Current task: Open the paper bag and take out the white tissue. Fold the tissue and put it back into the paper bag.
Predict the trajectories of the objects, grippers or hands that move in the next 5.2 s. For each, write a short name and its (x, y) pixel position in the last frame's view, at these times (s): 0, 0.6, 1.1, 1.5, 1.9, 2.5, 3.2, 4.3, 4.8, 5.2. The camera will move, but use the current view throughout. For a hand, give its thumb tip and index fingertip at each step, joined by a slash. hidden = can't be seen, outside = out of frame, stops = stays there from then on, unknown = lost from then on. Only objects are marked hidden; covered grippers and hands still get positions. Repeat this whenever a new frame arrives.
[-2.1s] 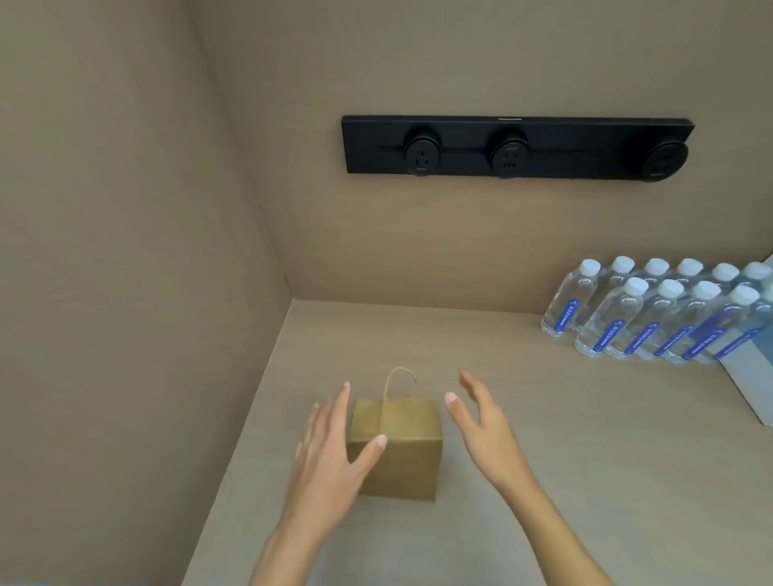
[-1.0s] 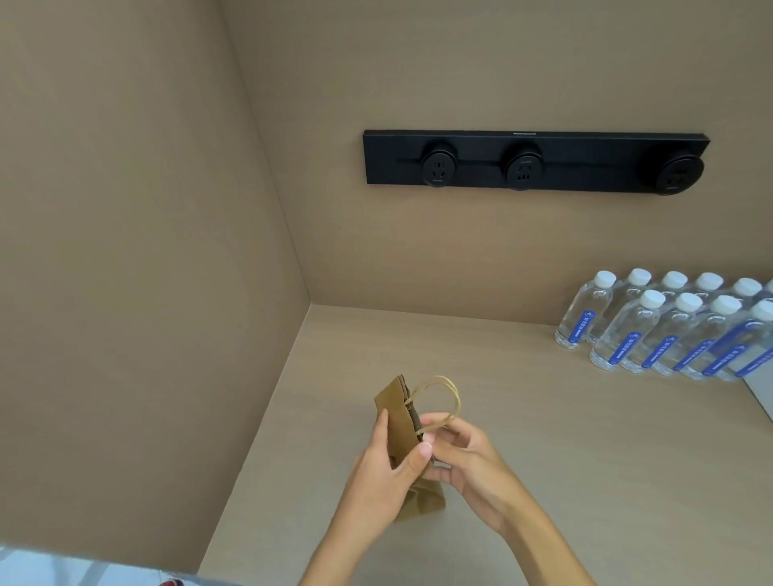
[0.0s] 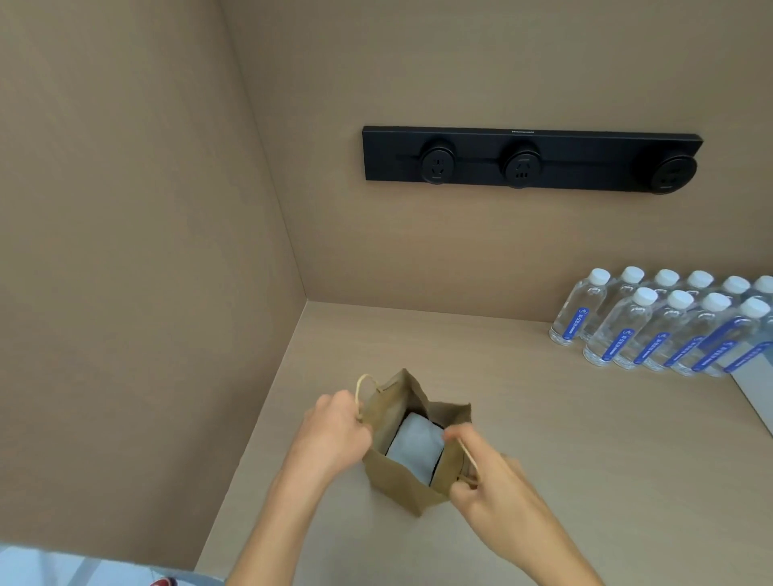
brown paper bag: (417, 447) (425, 467) (422, 472) (427, 468) (430, 477) (421, 476) (432, 456) stops
white tissue: (417, 447) (417, 447) (417, 447) (417, 447) (417, 447) (445, 415) (475, 379) (470, 385) (456, 401) (471, 381)
left hand: (349, 429)/(336, 426) (386, 416)/(404, 422) (354, 461)/(381, 421) (364, 480)/(390, 434) (381, 490)/(400, 435) (379, 476)/(400, 445) (372, 394)/(372, 370) (427, 392)/(434, 380) (449, 395)/(453, 399) (422, 381)/(422, 383)
right hand: (466, 485)/(436, 442) (450, 444)/(469, 482) (491, 471)/(472, 456) (501, 475)/(474, 443) (456, 487)/(459, 480) (411, 485)/(410, 469) (487, 393)/(463, 389) (469, 398)/(468, 367) (460, 386)/(463, 388) (467, 396)/(453, 376)

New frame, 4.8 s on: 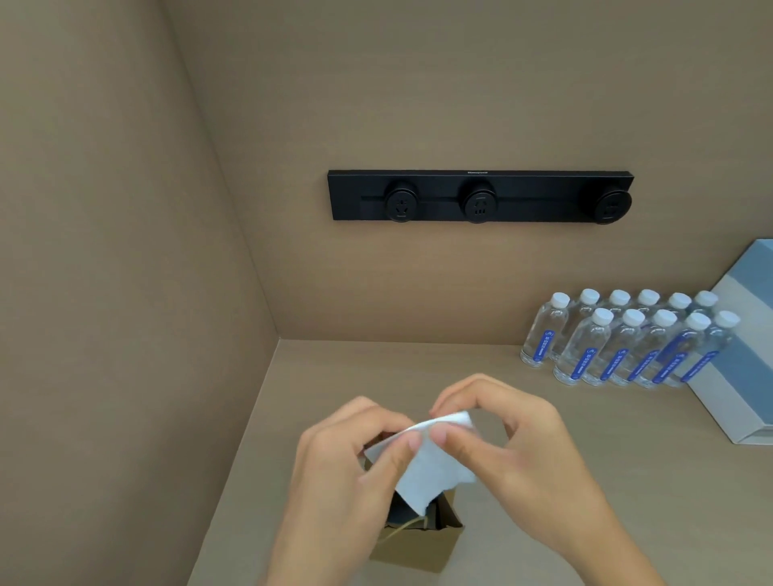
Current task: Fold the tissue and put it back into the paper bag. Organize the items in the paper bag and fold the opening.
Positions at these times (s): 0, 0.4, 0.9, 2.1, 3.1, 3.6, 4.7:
brown paper bag: (417, 532) (417, 532) (399, 492) (372, 504) (374, 508) (370, 507) (362, 500)
white tissue: (425, 459) (444, 431) (401, 497) hidden hidden hidden hidden
blue paper cup: (408, 515) (408, 515) hidden hidden (384, 517) (373, 521) (371, 522)
left hand: (424, 440)/(428, 442) (398, 424)/(398, 426) (374, 484)/(394, 449) (351, 555)/(360, 460) (351, 557)/(364, 462) (350, 548)/(353, 460) (347, 550)/(345, 460)
right hand: (434, 429)/(437, 430) (443, 436)/(428, 415) (424, 512)/(410, 487) (365, 504)/(366, 508) (393, 511)/(397, 507) (394, 479)/(391, 486) (392, 553)/(407, 554)

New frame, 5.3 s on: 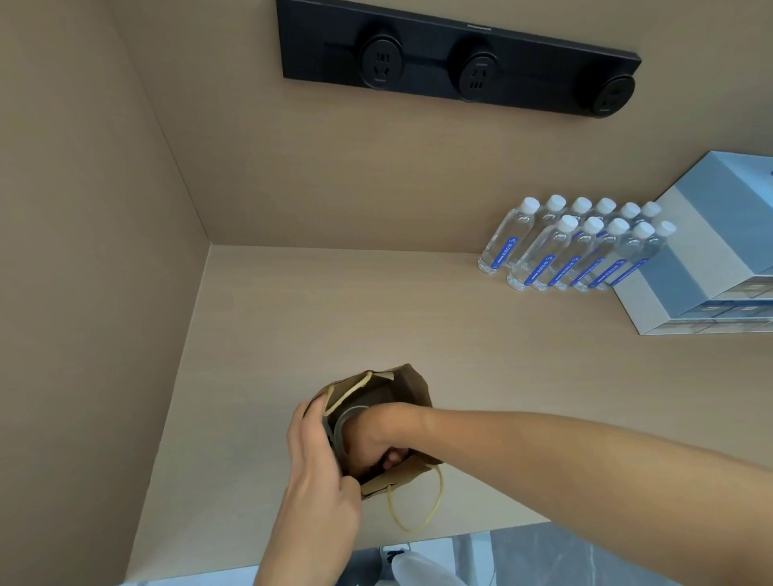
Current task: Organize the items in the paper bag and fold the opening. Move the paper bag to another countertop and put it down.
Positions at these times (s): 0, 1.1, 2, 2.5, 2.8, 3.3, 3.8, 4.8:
brown paper bag: (377, 431) (395, 407) (427, 421) (415, 436) (409, 429) (402, 428) (459, 422) outside
blue paper cup: (349, 433) (381, 431) (411, 423) hidden hidden hidden hidden hidden
left hand: (331, 481)/(332, 386) (361, 450)/(354, 366) (392, 401)/(384, 342) (379, 421)/(383, 432) (391, 453)/(388, 412) (384, 427)/(382, 415) (436, 405)/(432, 408) outside
right hand: (361, 466)/(375, 471) (388, 422)/(378, 399) (485, 392)/(470, 374) (443, 404)/(450, 413) (433, 438)/(434, 388) (427, 416)/(423, 407) (490, 408)/(487, 407) outside

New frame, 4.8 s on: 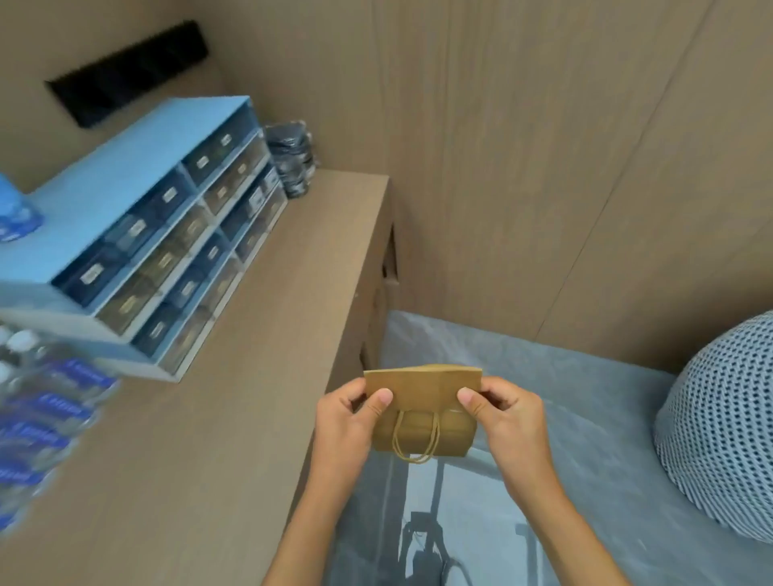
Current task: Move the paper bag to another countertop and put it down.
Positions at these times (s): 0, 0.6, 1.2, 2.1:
brown paper bag: (423, 411) (450, 230) (322, 186) (284, 204)
left hand: (388, 392)/(399, 390) (428, 216)/(427, 229) (304, 193)/(306, 182) (274, 214)/(272, 206)
right hand: (459, 392)/(453, 389) (475, 222)/(470, 215) (332, 177)/(327, 172) (285, 196)/(283, 192)

